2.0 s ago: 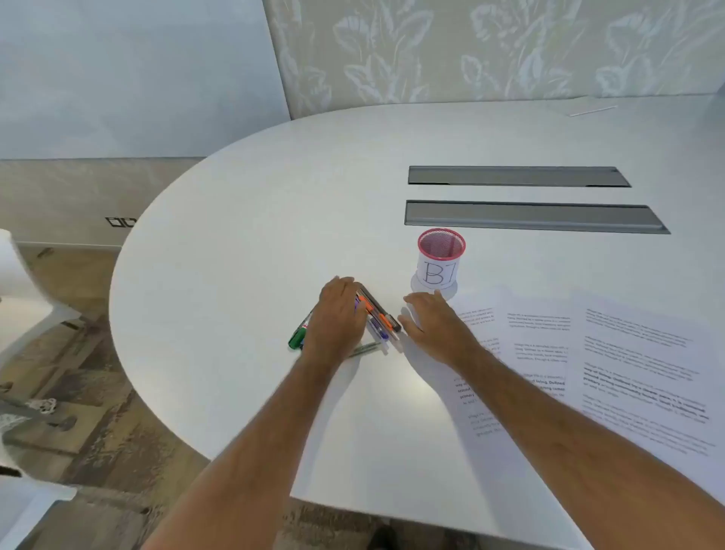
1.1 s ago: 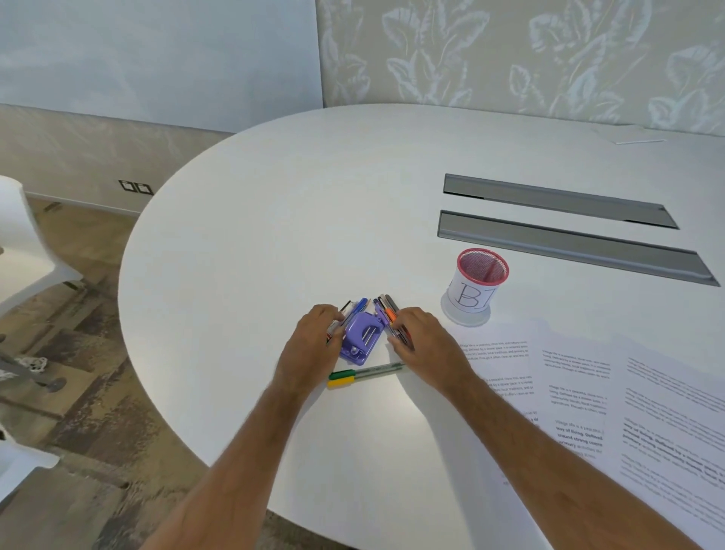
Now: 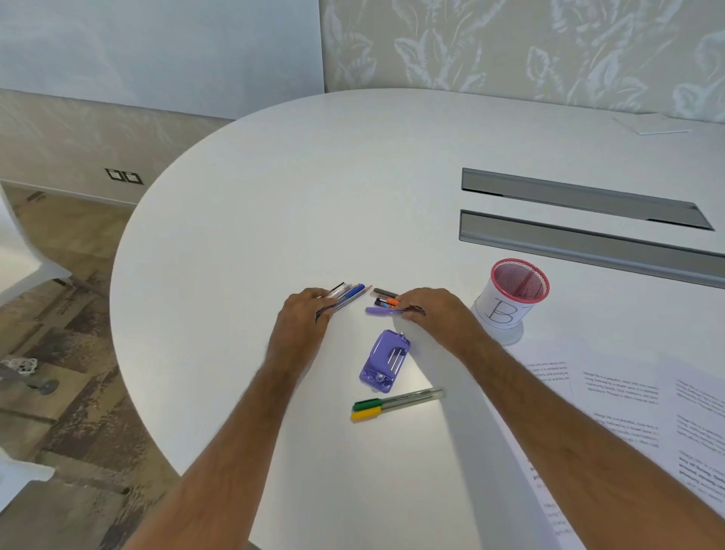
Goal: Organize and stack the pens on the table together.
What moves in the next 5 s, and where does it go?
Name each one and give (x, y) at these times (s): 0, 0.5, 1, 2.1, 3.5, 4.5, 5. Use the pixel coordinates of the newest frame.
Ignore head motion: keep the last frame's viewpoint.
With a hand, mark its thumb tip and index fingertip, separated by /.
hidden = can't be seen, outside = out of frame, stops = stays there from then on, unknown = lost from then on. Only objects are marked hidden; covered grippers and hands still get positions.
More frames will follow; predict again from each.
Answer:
bunch of pens with green marker and blue pen: (338, 298) (339, 284) (323, 293) (302, 284) stops
bunch of orange, black and purple pens: (389, 303) (348, 314) (333, 315) (340, 286) (328, 300) stops
pair of green and yellow pens: (395, 404) (395, 404) (395, 404) (395, 404) (338, 419) (332, 334) (338, 308)
left hand: (324, 306)/(330, 296) (322, 295)/(331, 289) (321, 302)/(330, 298) (336, 297)/(321, 269) (329, 427)/(332, 415) (320, 338)/(320, 347) (324, 318)/(317, 294)
right hand: (407, 313)/(401, 307) (365, 313)/(356, 311) (343, 308)/(329, 309) (440, 344)/(426, 328) (365, 418)/(362, 418) (361, 331)/(346, 327) (399, 333)/(392, 312)

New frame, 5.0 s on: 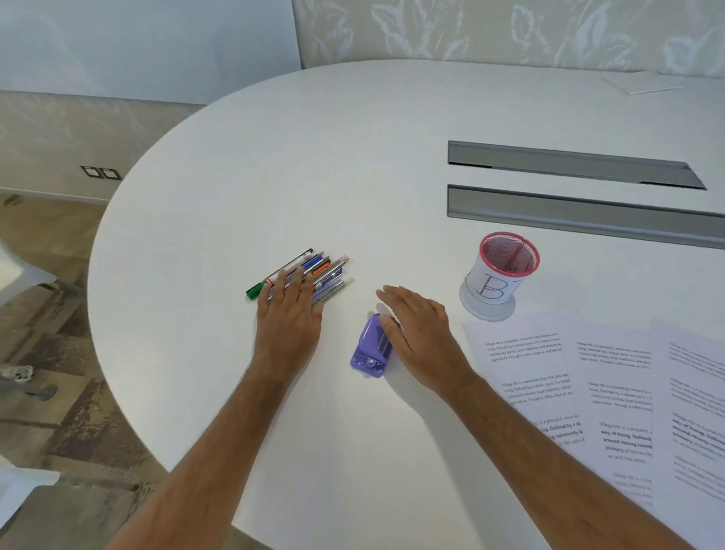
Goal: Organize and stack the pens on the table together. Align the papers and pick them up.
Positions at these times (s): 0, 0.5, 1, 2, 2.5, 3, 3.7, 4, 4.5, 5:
pair of green and yellow pens: (326, 295) (306, 305) stops
printed white paper sheets: (612, 408) (612, 408) (612, 408) (590, 427) (594, 427) (576, 427) (565, 428) (564, 424) (528, 410) (537, 392)
left hand: (311, 306)/(302, 282) (371, 302)/(361, 280) (476, 336)/(454, 304) (539, 382)/(509, 340) (550, 380)/(511, 350) (559, 374)/(517, 344) (582, 371)/(533, 339) (597, 364)/(542, 347) (544, 359)/(543, 347) (544, 340)/(551, 311)
right hand: (388, 316)/(380, 295) (441, 339)/(448, 306) (526, 372)/(537, 334) (657, 437)/(656, 390) (719, 434)/outside (686, 428)/(708, 401) (642, 430)/(677, 410) (623, 423)/(658, 405) (599, 410)/(629, 390) (673, 364)/(649, 343)

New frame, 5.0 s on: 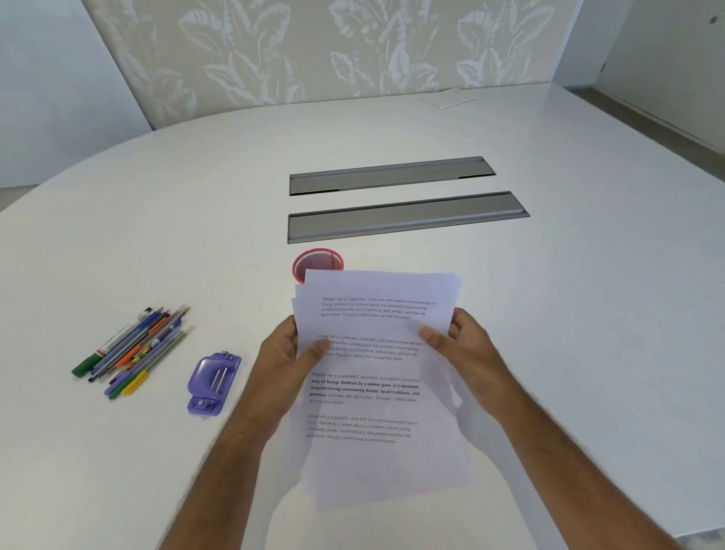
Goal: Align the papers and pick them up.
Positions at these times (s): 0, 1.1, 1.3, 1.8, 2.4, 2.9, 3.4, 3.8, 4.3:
printed white paper sheets: (374, 380) (363, 298) (363, 289) (363, 298) (333, 258) (329, 247) (374, 302) (375, 306) (376, 309)
left hand: (327, 336)/(326, 310) (323, 294)/(316, 275) (318, 288)/(312, 269) (324, 300)/(321, 284) (305, 291)/(296, 268) (313, 292)/(299, 258) (275, 304)/(276, 297) (300, 310)/(298, 297) (308, 319)/(301, 308)
right hand: (419, 326)/(426, 312) (397, 285)/(407, 265) (398, 282)/(406, 265) (390, 309)/(399, 290) (409, 314)/(411, 296) (412, 301)/(416, 276) (451, 304)/(457, 277) (448, 296)/(456, 282) (439, 308)/(444, 296)

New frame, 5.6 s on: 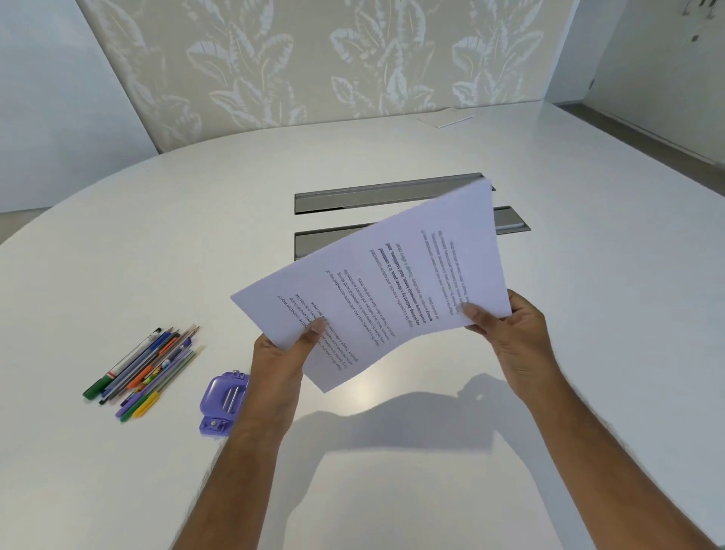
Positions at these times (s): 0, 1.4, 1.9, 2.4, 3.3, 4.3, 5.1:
printed white paper sheets: (383, 284) (397, 303) (395, 309) (393, 311) (365, 265) (404, 316) (409, 327)
left hand: (320, 321)/(309, 302) (345, 300)/(346, 284) (347, 307)/(345, 296) (352, 319)/(352, 305) (329, 299)/(324, 270) (313, 326)/(306, 318) (333, 332)/(326, 314)
right hand: (470, 304)/(473, 292) (445, 287)/(453, 261) (442, 302)/(444, 282) (430, 319)/(440, 296) (454, 321)/(458, 310) (488, 306)/(488, 291) (478, 315)/(483, 301)

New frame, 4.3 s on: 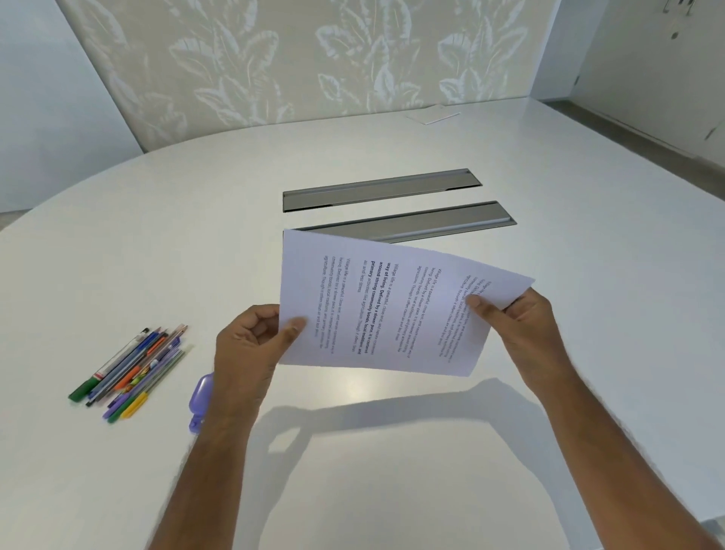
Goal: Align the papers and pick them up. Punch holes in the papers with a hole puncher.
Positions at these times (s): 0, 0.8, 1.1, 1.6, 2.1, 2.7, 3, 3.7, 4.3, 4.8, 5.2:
purple hole puncher: (203, 401) (203, 401) (203, 401) (203, 401) (203, 401) (203, 401) (203, 401) (203, 401) (222, 403) (267, 414) (274, 413)
printed white paper sheets: (391, 308) (396, 319) (396, 317) (379, 303) (371, 288) (378, 309) (379, 339) (379, 400) (364, 427) (363, 421) (363, 419)
left hand: (301, 321)/(293, 313) (321, 326)/(314, 309) (329, 331)/(325, 314) (306, 324)/(299, 308) (305, 330)/(296, 307) (309, 368)/(297, 343) (299, 389)/(282, 374) (260, 402)/(256, 393) (212, 388)/(216, 370) (260, 408)/(262, 385) (270, 407)/(274, 387)
right hand: (473, 297)/(473, 282) (464, 307)/(468, 292) (460, 313)/(465, 296) (467, 313)/(472, 307) (448, 303)/(450, 273) (413, 319)/(420, 291) (413, 333)/(413, 310) (399, 368)/(402, 348) (386, 391)/(386, 373) (386, 387)/(388, 372) (386, 384)/(388, 369)

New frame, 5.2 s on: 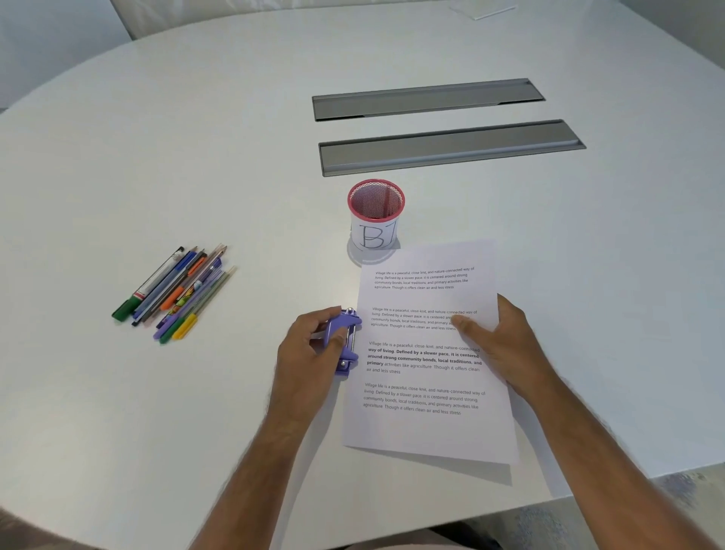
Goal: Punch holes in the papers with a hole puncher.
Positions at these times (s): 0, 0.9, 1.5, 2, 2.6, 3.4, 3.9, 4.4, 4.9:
purple hole puncher: (342, 340) (356, 346) (359, 350) (360, 349) (360, 348) (360, 350) (362, 348) (358, 346) (357, 346)
left hand: (335, 334)/(342, 314) (351, 315)/(347, 305) (348, 286)/(353, 295) (342, 294)/(352, 297) (341, 297)/(354, 297) (341, 296)/(351, 300) (345, 288)/(357, 297) (349, 296)/(349, 305) (345, 332)/(347, 316)

